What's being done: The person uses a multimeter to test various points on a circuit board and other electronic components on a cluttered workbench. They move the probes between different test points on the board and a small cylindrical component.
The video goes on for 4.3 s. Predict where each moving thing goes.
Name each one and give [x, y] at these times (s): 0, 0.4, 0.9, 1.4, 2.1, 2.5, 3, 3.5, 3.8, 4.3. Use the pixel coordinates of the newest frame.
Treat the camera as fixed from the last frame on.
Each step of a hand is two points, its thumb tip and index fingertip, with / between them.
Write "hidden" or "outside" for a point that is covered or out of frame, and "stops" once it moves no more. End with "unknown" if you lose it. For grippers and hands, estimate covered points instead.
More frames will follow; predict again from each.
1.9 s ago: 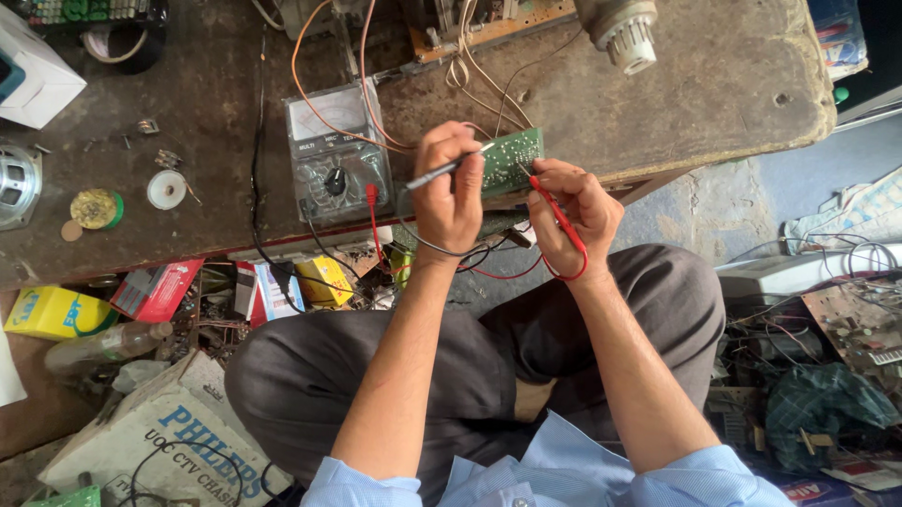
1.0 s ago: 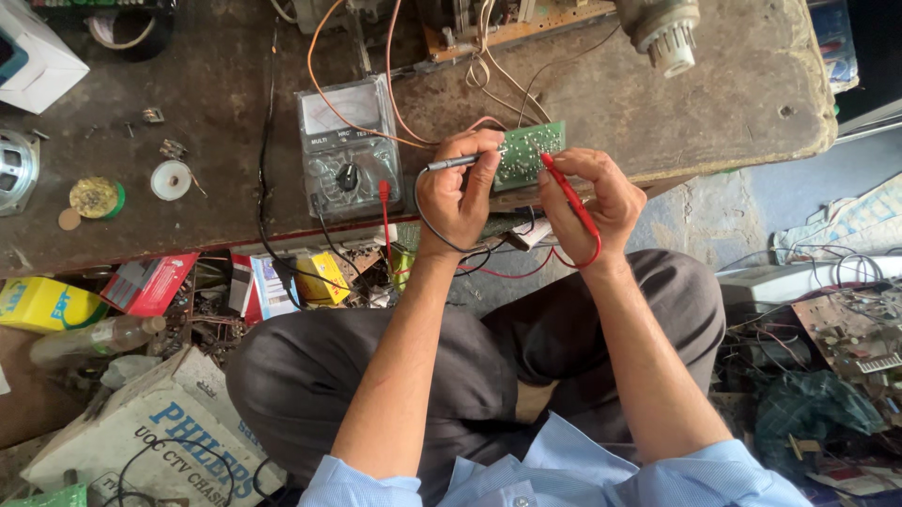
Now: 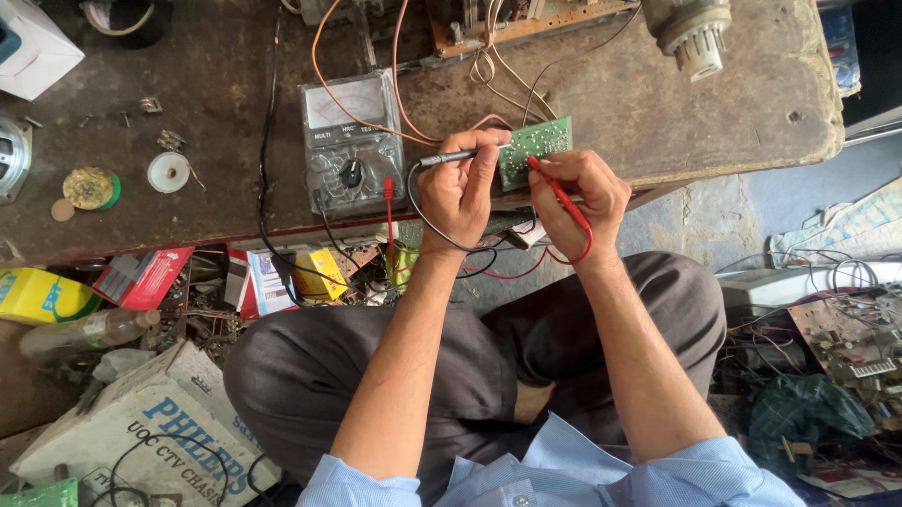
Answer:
red multimeter probe: [558, 192] [561, 194] [560, 197] [561, 208] [564, 206] [567, 217] [567, 200] [566, 201] [561, 206] [549, 202]
right hand: [537, 170]/[546, 169] [540, 175]/[548, 174] [539, 178]/[547, 176] [539, 189]/[547, 186] [541, 189]/[551, 184] [544, 194]/[552, 193] [544, 181]/[554, 177] [544, 180]/[553, 178] [539, 186]/[549, 184] [529, 182]/[537, 178]

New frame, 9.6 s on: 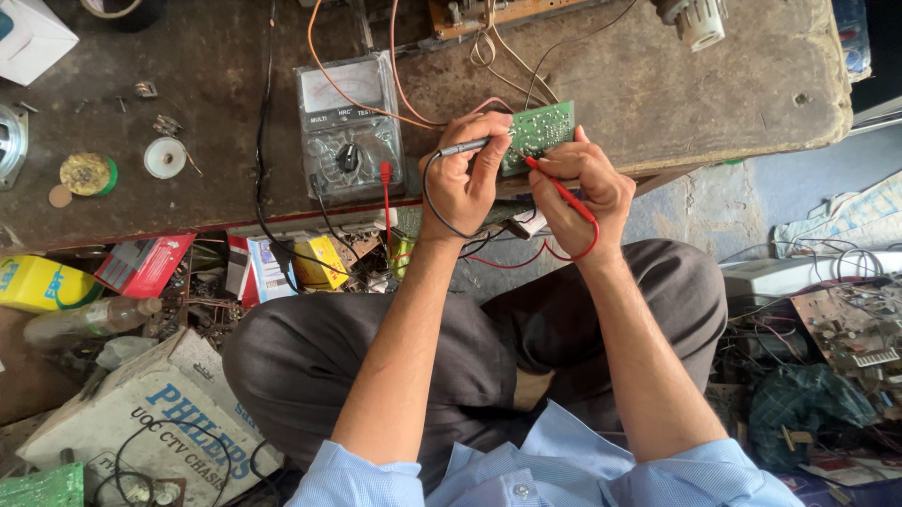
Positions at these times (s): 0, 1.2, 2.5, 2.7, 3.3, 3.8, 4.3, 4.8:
red multimeter probe: [560, 189] [567, 190] [580, 189] [580, 189] [584, 189] [578, 189] stops
right hand: [536, 173]/[544, 169] [541, 174]/[550, 170] [556, 171]/[561, 170] [555, 173]/[560, 174] [559, 172]/[565, 172] [556, 171]/[564, 174] stops

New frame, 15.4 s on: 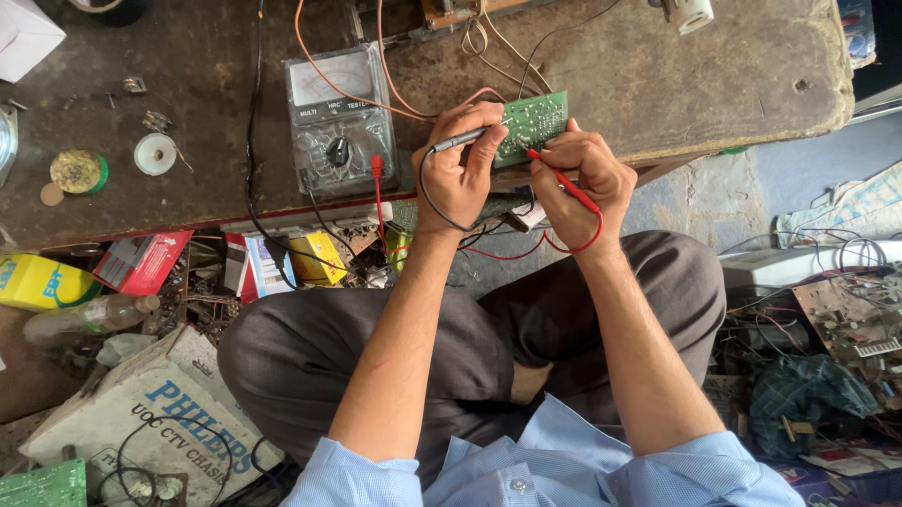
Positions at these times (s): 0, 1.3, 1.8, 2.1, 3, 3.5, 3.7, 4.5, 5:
red multimeter probe: [562, 179] [572, 176] [570, 174] [570, 176] [570, 170] [569, 170] [568, 172] [594, 159] [582, 170]
right hand: [539, 161]/[549, 162] [549, 156]/[554, 154] [548, 153]/[554, 157] [546, 154]/[553, 158] [548, 148]/[553, 149] [548, 146]/[553, 149] [548, 147]/[553, 151] [571, 133]/[577, 129] [562, 141]/[568, 146]

